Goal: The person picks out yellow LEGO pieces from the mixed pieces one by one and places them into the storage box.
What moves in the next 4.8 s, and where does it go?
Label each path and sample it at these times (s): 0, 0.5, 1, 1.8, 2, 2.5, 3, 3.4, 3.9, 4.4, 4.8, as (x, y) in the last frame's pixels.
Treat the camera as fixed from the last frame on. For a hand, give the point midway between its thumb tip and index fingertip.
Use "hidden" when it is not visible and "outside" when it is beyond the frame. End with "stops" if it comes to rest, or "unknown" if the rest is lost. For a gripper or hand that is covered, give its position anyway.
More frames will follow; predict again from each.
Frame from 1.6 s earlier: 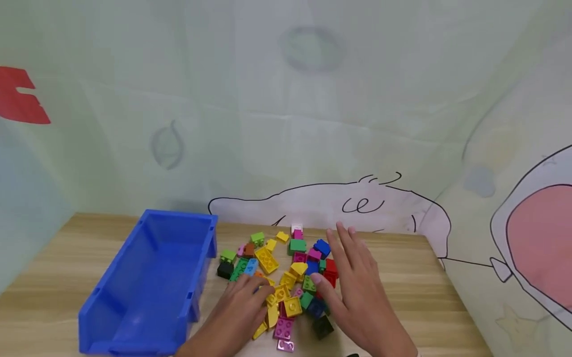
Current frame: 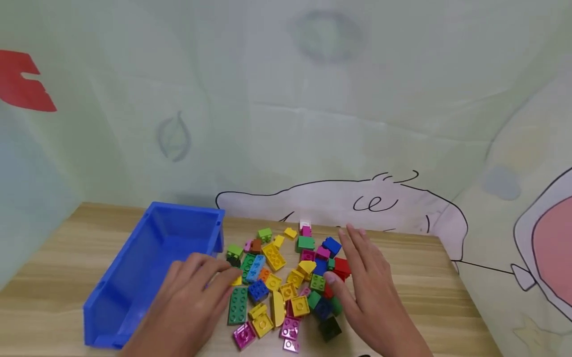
small flat yellow brick: (237, 281) (179, 267) (185, 288) (184, 293) stops
thin yellow brick: (258, 311) (258, 311) (258, 311) (258, 311) (258, 311) (258, 311) (262, 311) (261, 310) (261, 302) (197, 262) (189, 279)
left hand: (236, 282) (178, 267) (180, 285) (210, 281) (242, 297) (253, 313) (251, 312) (250, 313) (250, 306) (187, 267) (176, 280)

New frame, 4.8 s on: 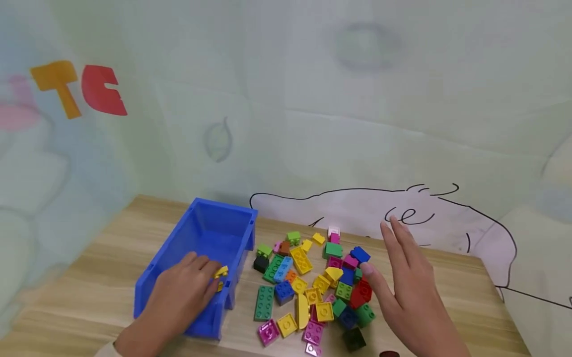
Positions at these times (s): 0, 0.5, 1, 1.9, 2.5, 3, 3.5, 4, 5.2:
thin yellow brick: (221, 272) (219, 283) (217, 288) (214, 298) stops
square yellow brick: (287, 324) (287, 324) (287, 324) (289, 325) (290, 326) (289, 325) (284, 311) (244, 272) (214, 281)
left hand: (210, 271) (212, 280) (252, 290) (280, 324) (279, 326) (279, 323) (277, 313) (238, 271) (207, 276)

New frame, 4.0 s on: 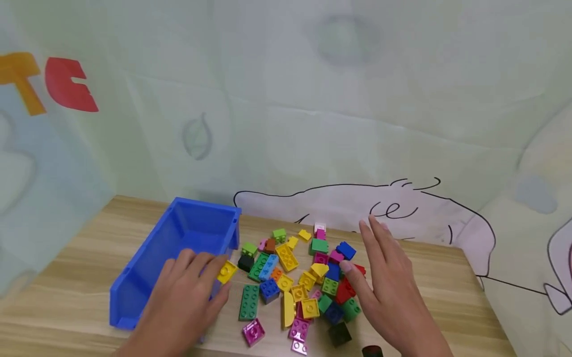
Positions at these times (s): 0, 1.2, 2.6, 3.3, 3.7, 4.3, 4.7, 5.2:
square yellow brick: (227, 272) (198, 283) (190, 281) stops
long curved yellow brick: (288, 309) (288, 309) (288, 309) (290, 313) (287, 314) (220, 268) (187, 262) (191, 272)
left hand: (221, 272) (190, 278) (282, 310) (281, 314) (279, 315) (215, 270) (183, 263) (187, 271)

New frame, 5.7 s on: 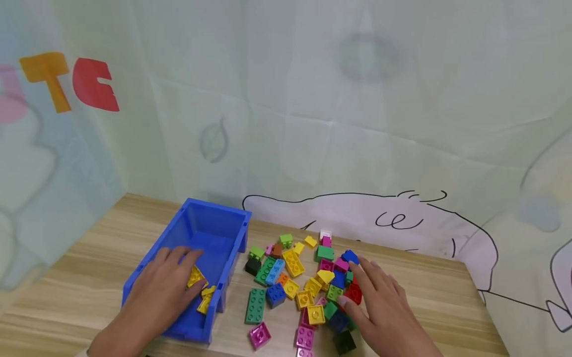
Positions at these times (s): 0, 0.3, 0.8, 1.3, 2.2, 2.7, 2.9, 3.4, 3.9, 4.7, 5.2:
long curved yellow brick: (196, 277) (172, 276) stops
square yellow brick: (316, 314) (316, 314) (316, 314) (316, 313) (257, 290) (194, 290) (197, 291) (200, 301) stops
left hand: (196, 266) (213, 268) (235, 275) (217, 274) (190, 271) (171, 266) (173, 265) (192, 268) (235, 268) (238, 279) (234, 278)
right hand: (329, 278) (325, 280) (307, 311) (302, 319) (244, 292) (184, 294) (187, 292) (229, 273) (300, 269) (310, 275) (308, 278)

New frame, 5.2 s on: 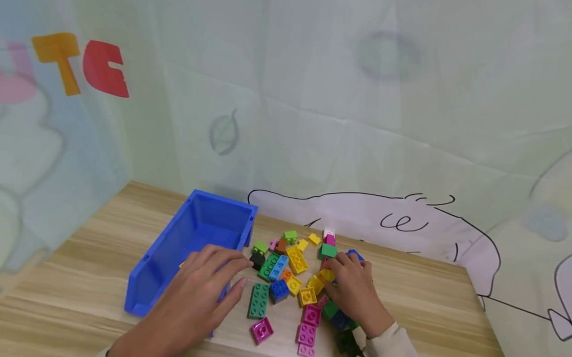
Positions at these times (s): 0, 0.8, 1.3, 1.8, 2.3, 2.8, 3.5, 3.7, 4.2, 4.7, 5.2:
short rounded yellow brick: (327, 275) (290, 263) (222, 264) (196, 284) (207, 287) hidden hidden hidden hidden hidden hidden
left hand: (241, 274) (231, 265) (199, 251) (180, 247) (194, 250) (210, 257) (215, 260) stops
right hand: (311, 276) (277, 262) (211, 267) (185, 284) (203, 283) (281, 268) (296, 286) (293, 292) (290, 297) (290, 296) (289, 290)

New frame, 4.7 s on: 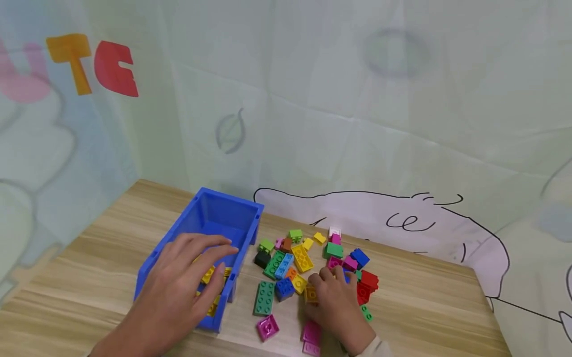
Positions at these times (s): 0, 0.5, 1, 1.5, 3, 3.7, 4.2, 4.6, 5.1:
square yellow brick: (312, 294) (309, 289) (281, 273) (231, 263) hidden hidden hidden hidden hidden
left hand: (222, 258) (223, 259) (222, 257) (210, 256) (222, 262) stops
right hand: (295, 294) (295, 289) (263, 267) (217, 260) (295, 268) (307, 280) (307, 279) (308, 282) (301, 276)

